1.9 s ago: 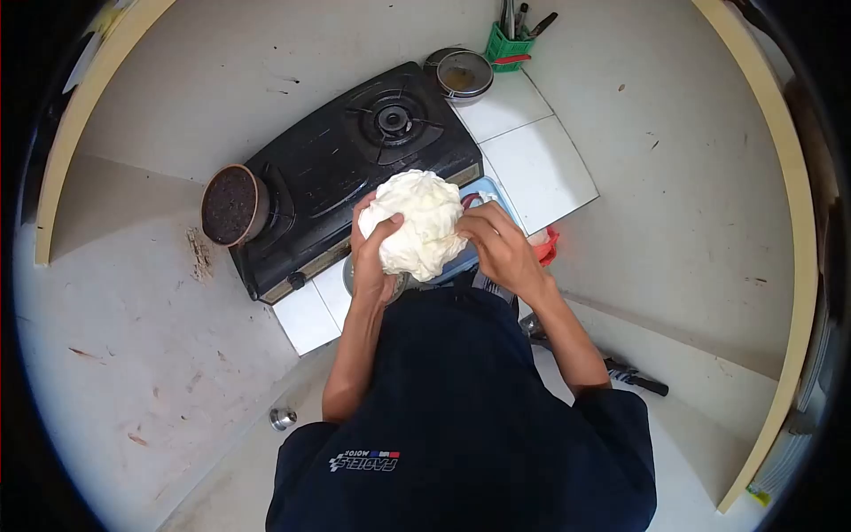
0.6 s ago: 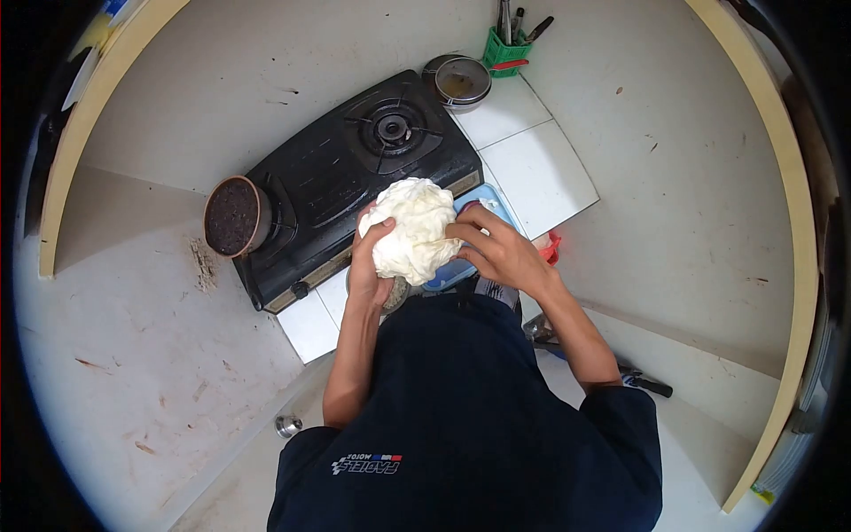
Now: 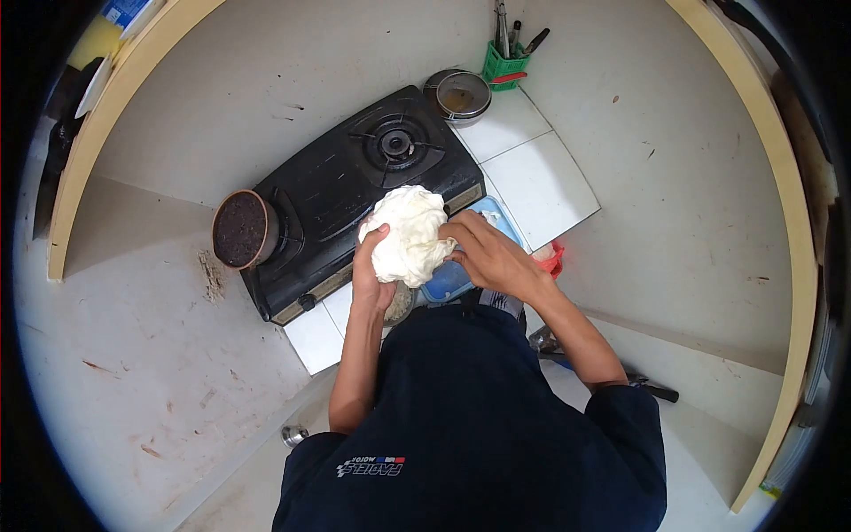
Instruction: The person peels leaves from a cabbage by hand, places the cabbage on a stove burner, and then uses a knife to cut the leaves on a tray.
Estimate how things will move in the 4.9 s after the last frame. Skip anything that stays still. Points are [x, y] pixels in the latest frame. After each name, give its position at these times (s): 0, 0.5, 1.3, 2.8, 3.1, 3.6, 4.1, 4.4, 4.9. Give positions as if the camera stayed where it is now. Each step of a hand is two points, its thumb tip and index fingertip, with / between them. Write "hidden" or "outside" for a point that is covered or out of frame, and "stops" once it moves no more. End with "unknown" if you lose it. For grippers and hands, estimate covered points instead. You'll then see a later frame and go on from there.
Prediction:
pale white cabbage head: [407, 235] [402, 238] [407, 245] [407, 239] [406, 237] [425, 235] [422, 247] [416, 242] [428, 243]
left hand: [385, 227]/[392, 209] [381, 227]/[393, 213] [382, 232]/[408, 218] [383, 228]/[395, 216] [373, 231]/[404, 213] [386, 223]/[426, 213] [403, 213]/[432, 222] [392, 215]/[420, 217] [402, 216]/[427, 217]
right hand: [453, 258]/[446, 234] [445, 261]/[437, 239] [441, 268]/[438, 252] [449, 263]/[437, 241] [437, 263]/[420, 233] [434, 260]/[432, 234] [430, 271]/[428, 252] [429, 266]/[427, 245] [425, 246]/[442, 243]

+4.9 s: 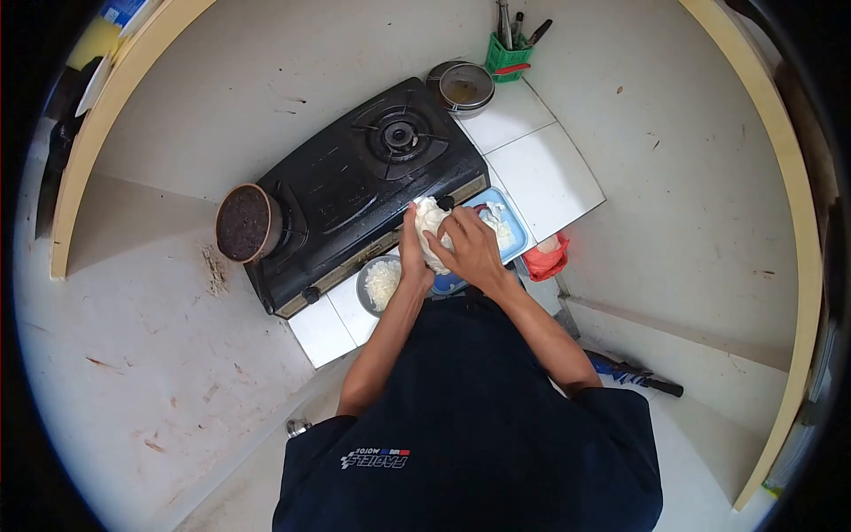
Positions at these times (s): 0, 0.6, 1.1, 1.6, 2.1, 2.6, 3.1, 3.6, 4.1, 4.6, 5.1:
pale white cabbage head: [432, 234] [429, 229] [427, 223] [421, 222] [422, 227] [405, 237] [407, 232] [423, 236] [430, 247] [428, 244] [435, 252]
small torn cabbage leaf strip: hidden hidden hidden [449, 240] [468, 229] [510, 217] hidden hidden hidden hidden hidden
left hand: [406, 207]/[432, 208] [408, 206]/[411, 215] [409, 201]/[397, 214] [387, 203]/[407, 202] [384, 204]/[420, 200] [396, 214]/[425, 206] [393, 209]/[427, 200] [391, 203]/[432, 202] [402, 214]/[445, 216] [398, 215]/[440, 215] [410, 220]/[455, 227]
right hand: [430, 237]/[446, 233] [438, 234]/[448, 223] [448, 231]/[454, 220] [445, 244]/[446, 236] [473, 221]/[474, 218] [502, 207]/[504, 208] [475, 233]/[476, 225] [449, 249]/[444, 230] [446, 256]/[444, 238] [447, 252]/[447, 234] [449, 261]/[450, 242]

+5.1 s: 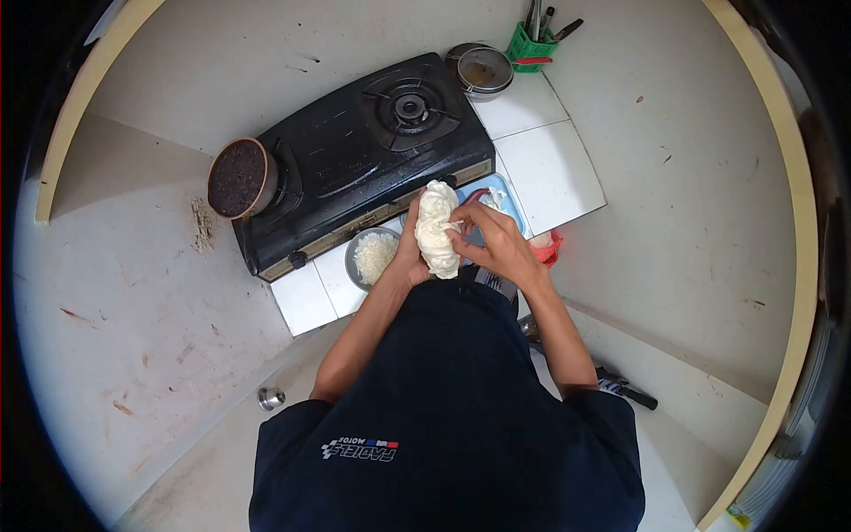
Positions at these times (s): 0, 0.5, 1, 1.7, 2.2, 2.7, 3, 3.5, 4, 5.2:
pale white cabbage head: [436, 229] [438, 232] [433, 222] [436, 216] [435, 217] [422, 217] [426, 210] [450, 194] [449, 204] [440, 214]
left hand: [414, 192]/[459, 206] [421, 200]/[464, 210] [412, 189]/[450, 194] [416, 182]/[451, 187] [419, 189]/[450, 188] [414, 188]/[459, 188] [414, 184]/[454, 181] [392, 181]/[435, 172] [430, 192]/[423, 171] [434, 188]/[426, 186]
right hand: [450, 240]/[454, 220] [450, 226]/[455, 215] [439, 217]/[442, 185] [444, 201]/[449, 192] [468, 194]/[462, 199] [489, 205]/[489, 203] [485, 208]/[486, 200] [451, 228]/[480, 179] [472, 224]/[488, 188] [479, 218]/[490, 201]

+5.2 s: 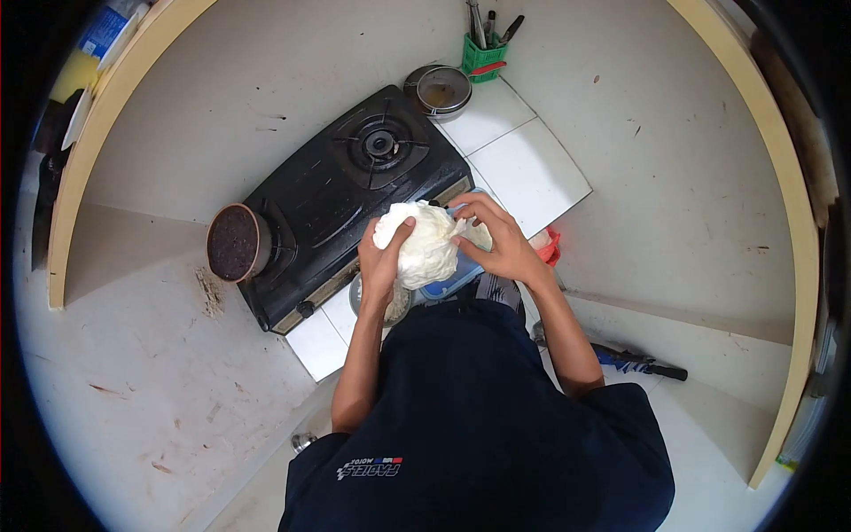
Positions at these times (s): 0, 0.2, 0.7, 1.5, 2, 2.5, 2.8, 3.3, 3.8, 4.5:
pale white cabbage head: [420, 243] [421, 243] [430, 246] [417, 236] [413, 235] [424, 219] [432, 258] [396, 256] [410, 230] [420, 230]
small cabbage leaf scrap: hidden [457, 234] [461, 230] [492, 216] hidden hidden hidden hidden hidden hidden
left hand: [410, 220]/[404, 218] [405, 218]/[404, 216] [409, 229]/[411, 221] [414, 242]/[384, 216] [429, 245]/[381, 218] [425, 224]/[397, 209] [418, 237]/[410, 238] [380, 234]/[403, 236] [376, 226]/[408, 209] [375, 217]/[393, 216]
right hand: [456, 240]/[463, 221] [459, 242]/[462, 226] [457, 233]/[462, 223] [488, 217]/[491, 211] [470, 206]/[462, 198] [452, 219]/[448, 206] [436, 257]/[452, 238] [412, 289]/[412, 234] [424, 256]/[428, 214] [447, 238]/[451, 211]

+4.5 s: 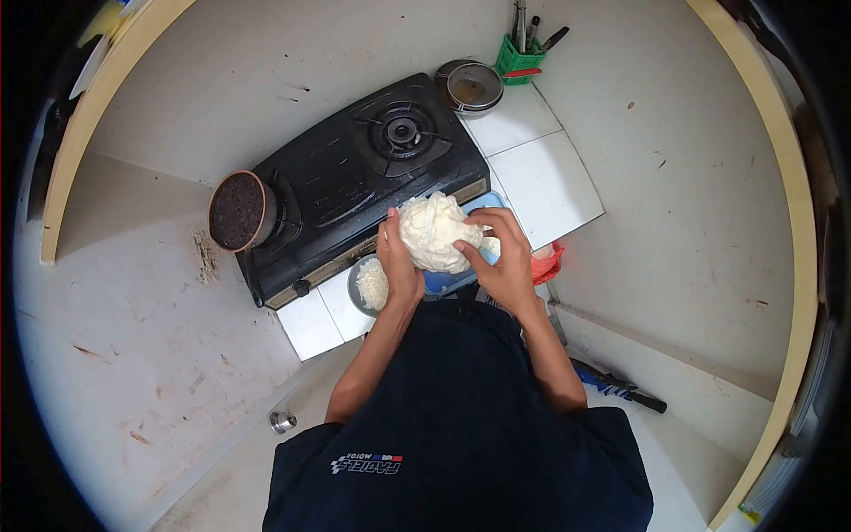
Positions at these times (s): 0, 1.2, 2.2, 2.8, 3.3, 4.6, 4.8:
pale white cabbage head: [435, 231] [441, 244] [438, 247] [436, 242] [435, 238] [378, 227] [391, 229]
large torn cabbage leaf: hidden hidden hidden [469, 253] [469, 247] [514, 231] [484, 236]
left hand: [390, 210]/[409, 211] [432, 228]/[425, 224] [429, 226]/[416, 223] [421, 220]/[427, 221] [417, 217]/[427, 217] [377, 223]/[411, 216] [387, 225]/[425, 221]
right hand: [462, 244]/[471, 218] [462, 238]/[465, 232] [465, 255]/[472, 239] [466, 261]/[468, 249] [476, 256]/[470, 240] [508, 239]/[517, 223] [484, 249]/[491, 228]

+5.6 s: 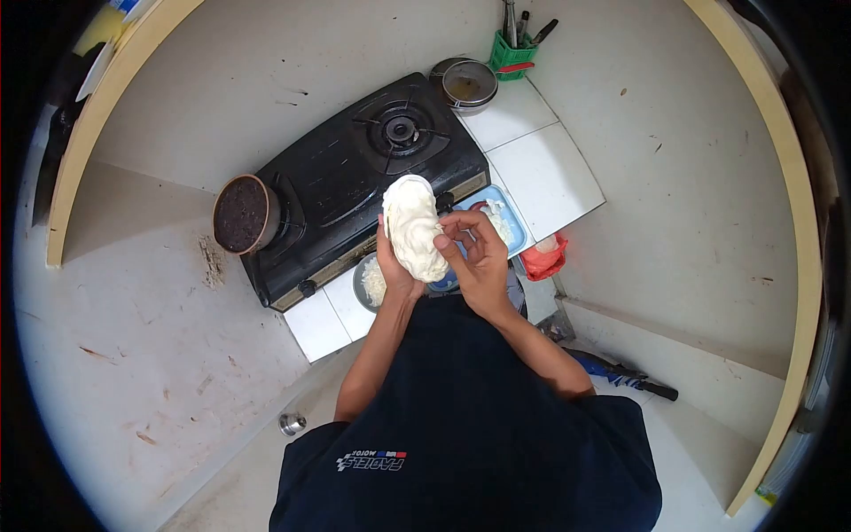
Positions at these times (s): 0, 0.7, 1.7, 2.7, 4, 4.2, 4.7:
pale white cabbage head: [412, 227] [414, 237] [422, 229] [446, 237] [444, 235] [440, 231] [474, 225]
left hand: [376, 218]/[412, 197] [388, 225]/[416, 209] [409, 224]/[438, 219] [415, 217]/[449, 201] [414, 224]/[435, 215] [423, 228]/[427, 205] [479, 246]/[457, 201]
right hand: [434, 243]/[443, 222] [434, 246]/[431, 235] [430, 273]/[417, 250] [445, 242]/[461, 217] [489, 216]/[493, 209] [483, 228]/[492, 214] [487, 216]/[456, 204]

